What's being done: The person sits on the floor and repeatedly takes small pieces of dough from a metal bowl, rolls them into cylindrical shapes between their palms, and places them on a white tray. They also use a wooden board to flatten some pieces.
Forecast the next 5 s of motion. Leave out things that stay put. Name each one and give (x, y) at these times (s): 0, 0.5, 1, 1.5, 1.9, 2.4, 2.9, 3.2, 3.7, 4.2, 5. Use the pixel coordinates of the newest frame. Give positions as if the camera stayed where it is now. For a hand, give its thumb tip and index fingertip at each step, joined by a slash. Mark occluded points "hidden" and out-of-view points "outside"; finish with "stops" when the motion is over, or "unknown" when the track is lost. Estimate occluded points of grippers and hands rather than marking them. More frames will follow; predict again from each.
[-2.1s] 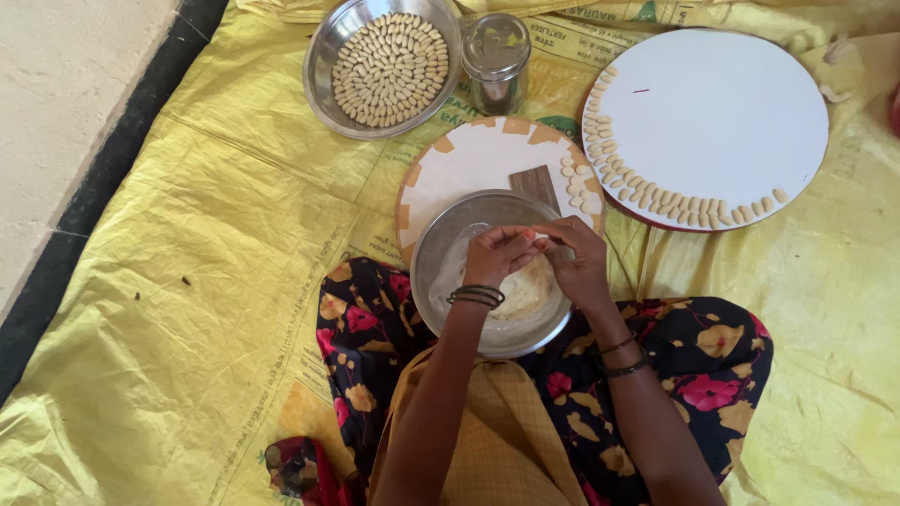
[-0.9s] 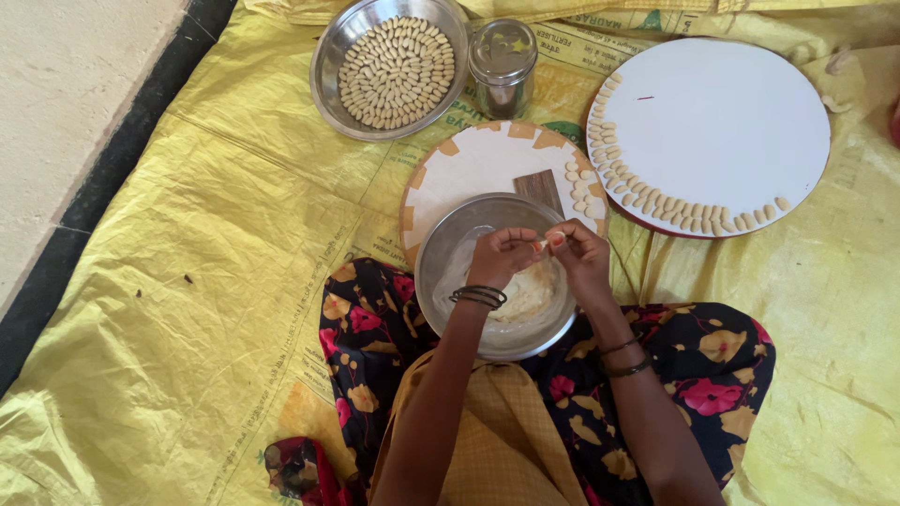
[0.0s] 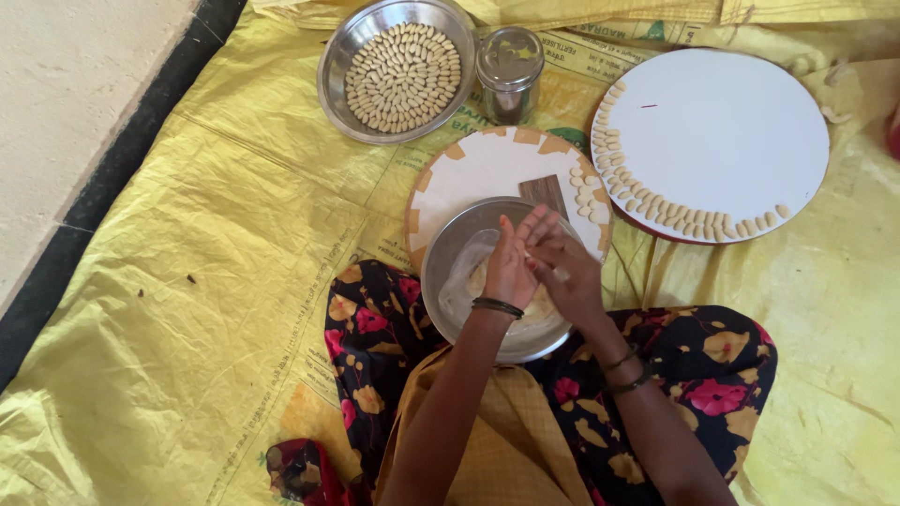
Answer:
small dough piece: (527, 254) hidden hidden hidden hidden (473, 308) (479, 297) (482, 291) (484, 292) stops
left hand: (496, 217)/(544, 206) (448, 235)/(514, 206) (420, 244)/(496, 208) (420, 249)/(498, 216) (424, 251)/(502, 219) (411, 251)/(490, 215) (422, 249)/(500, 216) (419, 246)/(498, 212) (424, 246)/(507, 212) (424, 246)/(505, 211) (430, 242)/(512, 209)
right hand: (534, 264)/(533, 253) (504, 302)/(505, 260) (472, 346)/(468, 298) (473, 339)/(479, 288) (467, 352)/(468, 300) (475, 352)/(471, 305) (482, 333)/(488, 290) (487, 328)/(494, 287) (472, 352)/(468, 307) (491, 326)/(496, 287) (489, 335)/(494, 289)

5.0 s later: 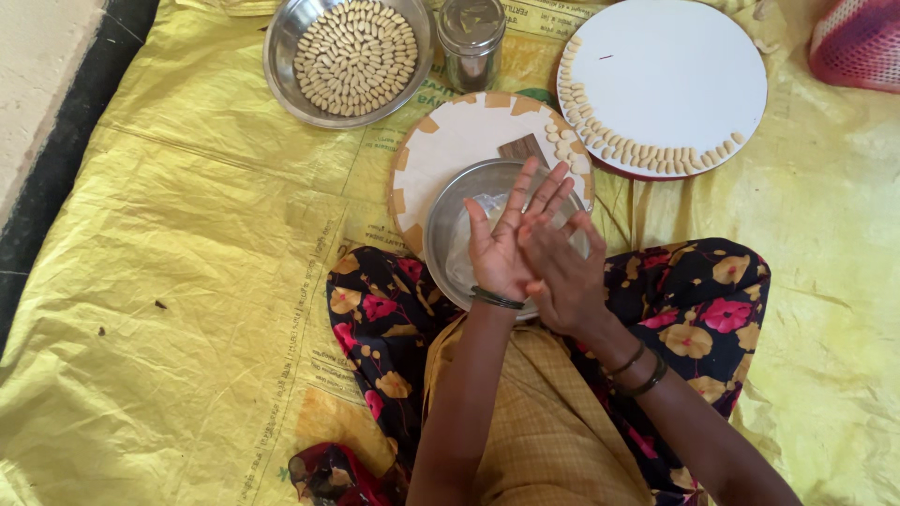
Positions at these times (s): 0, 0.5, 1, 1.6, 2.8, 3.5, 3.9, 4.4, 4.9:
small dough piece: (525, 246) (526, 248) (525, 245) (523, 240) (517, 247) (592, 158) (575, 152) (574, 157) (574, 164)
left hand: (459, 201)/(532, 158) (455, 205)/(528, 160) (461, 200)/(537, 159) (449, 204)/(524, 160) (468, 202)/(513, 175) (522, 268)/(502, 215) (524, 267)/(503, 217) (526, 261)/(499, 215) (509, 258)/(496, 218)
right hand: (538, 279)/(530, 237) (540, 277)/(528, 240) (528, 286)/(522, 239) (540, 276)/(531, 233) (519, 254)/(526, 244) (591, 160)/(593, 155) (583, 156)/(578, 150) (576, 162)/(572, 153) (517, 247)/(513, 239)

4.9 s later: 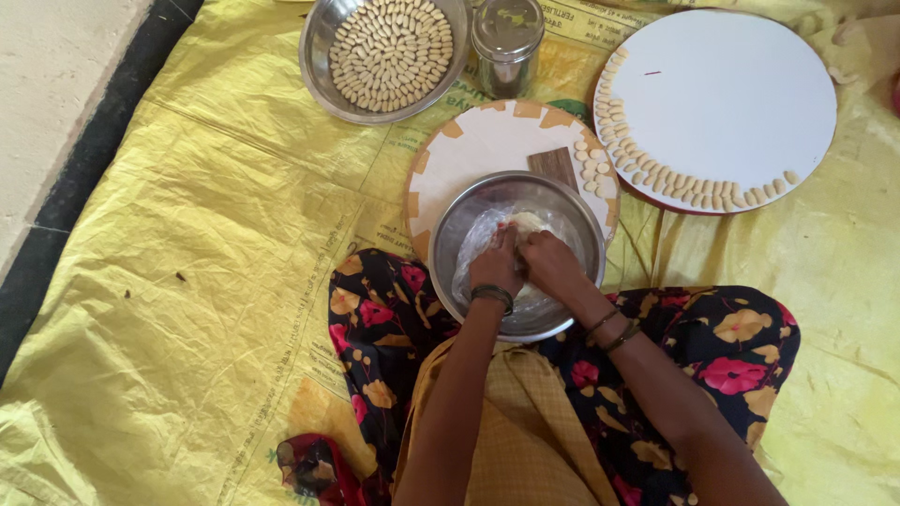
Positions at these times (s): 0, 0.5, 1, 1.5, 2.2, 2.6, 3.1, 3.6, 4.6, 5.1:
small dough piece: hidden hidden hidden (549, 220) (559, 216) (563, 215) (560, 216) (567, 214) (560, 223) hidden
left hand: (520, 271)/(511, 227) (527, 275)/(511, 226) (529, 265)/(510, 224) (538, 264)/(512, 227) (549, 219)/(551, 205) (550, 221)/(553, 208) (550, 218)/(554, 210) (561, 217)/(550, 196) (539, 212)/(532, 191) (476, 215)/(539, 188)
right hand: (524, 264)/(521, 255) (523, 276)/(519, 256) (531, 262)/(527, 260) (548, 219)/(542, 208) (568, 221)/(563, 207) (562, 222)/(561, 208) (569, 216)/(562, 208) (570, 219)/(565, 207) (561, 222)/(554, 209) (518, 304)/(516, 259)

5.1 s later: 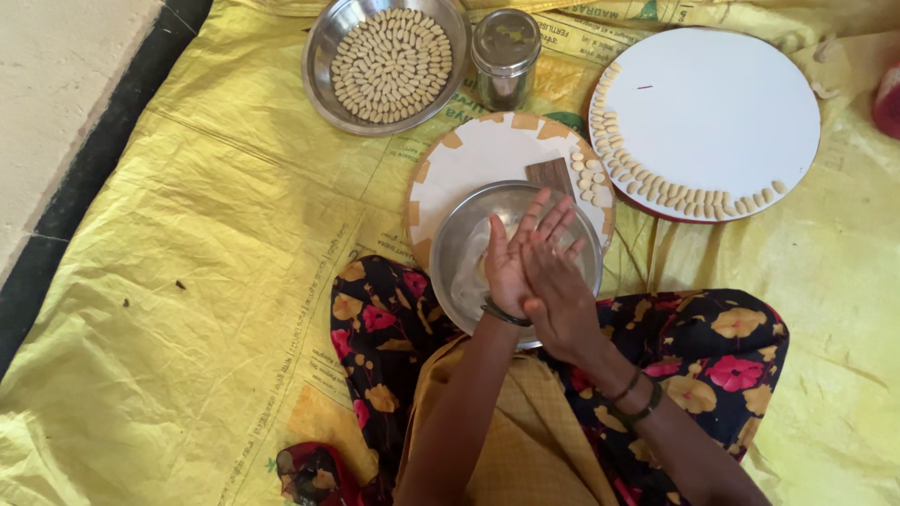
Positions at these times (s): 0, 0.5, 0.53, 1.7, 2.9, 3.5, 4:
small dough piece: hidden hidden hidden hidden (513, 279) (516, 276) (564, 263)
left hand: (489, 216)/(548, 191) (462, 236)/(531, 201) (464, 237)/(533, 202) (452, 232)/(532, 198) (442, 231)/(521, 191) (449, 223)/(531, 189) (516, 232)/(530, 221)
right hand: (534, 299)/(529, 257) (526, 322)/(524, 277) (526, 322)/(524, 275) (508, 325)/(506, 277) (524, 323)/(518, 276) (544, 288)/(535, 255) (569, 268)/(571, 252)

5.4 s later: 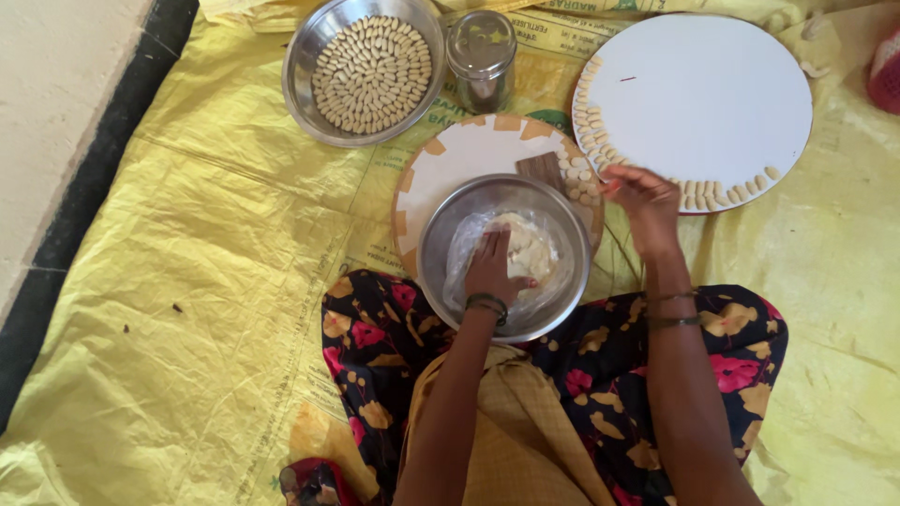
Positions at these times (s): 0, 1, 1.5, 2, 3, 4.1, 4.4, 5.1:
left hand: (536, 285)/(506, 226) (510, 278)/(505, 231) (518, 277)/(507, 229) (514, 260)/(507, 228) (535, 235)/(536, 223) (539, 237)/(536, 220) (535, 239)/(537, 217) (526, 236)/(520, 214)
right hand: (611, 186)/(608, 174) (515, 264)/(513, 255) (521, 270)/(517, 261) (519, 261)/(516, 255) (553, 232)/(549, 221) (550, 238)/(544, 222) (548, 239)/(543, 223) (540, 243)/(537, 223)

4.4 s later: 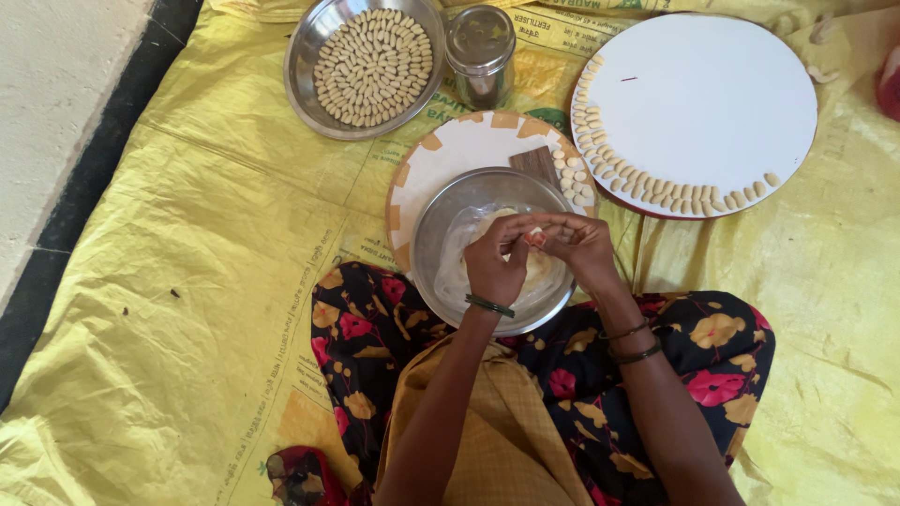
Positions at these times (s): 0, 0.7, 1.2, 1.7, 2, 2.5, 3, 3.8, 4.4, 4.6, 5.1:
small dough piece: (536, 231) (532, 230) (514, 228) (531, 239) (549, 222) (551, 225) hidden hidden hidden hidden hidden
left hand: (525, 235)/(527, 213) (517, 232)/(512, 210) (523, 237)/(514, 219) (519, 238)/(512, 233) (514, 235)/(514, 230) (503, 268)/(513, 256) (468, 213)/(515, 194) (422, 237)/(491, 206) (409, 243)/(482, 207) (406, 246)/(484, 211) (379, 249)/(457, 205)
right hand: (540, 236)/(535, 219) (530, 240)/(528, 220) (527, 243)/(523, 223) (531, 242)/(529, 234) (547, 223)/(543, 216) (558, 225)/(545, 215) (503, 282)/(504, 260) (480, 329)/(474, 286) (450, 360)/(453, 302) (448, 344)/(452, 288) (436, 361)/(436, 306)

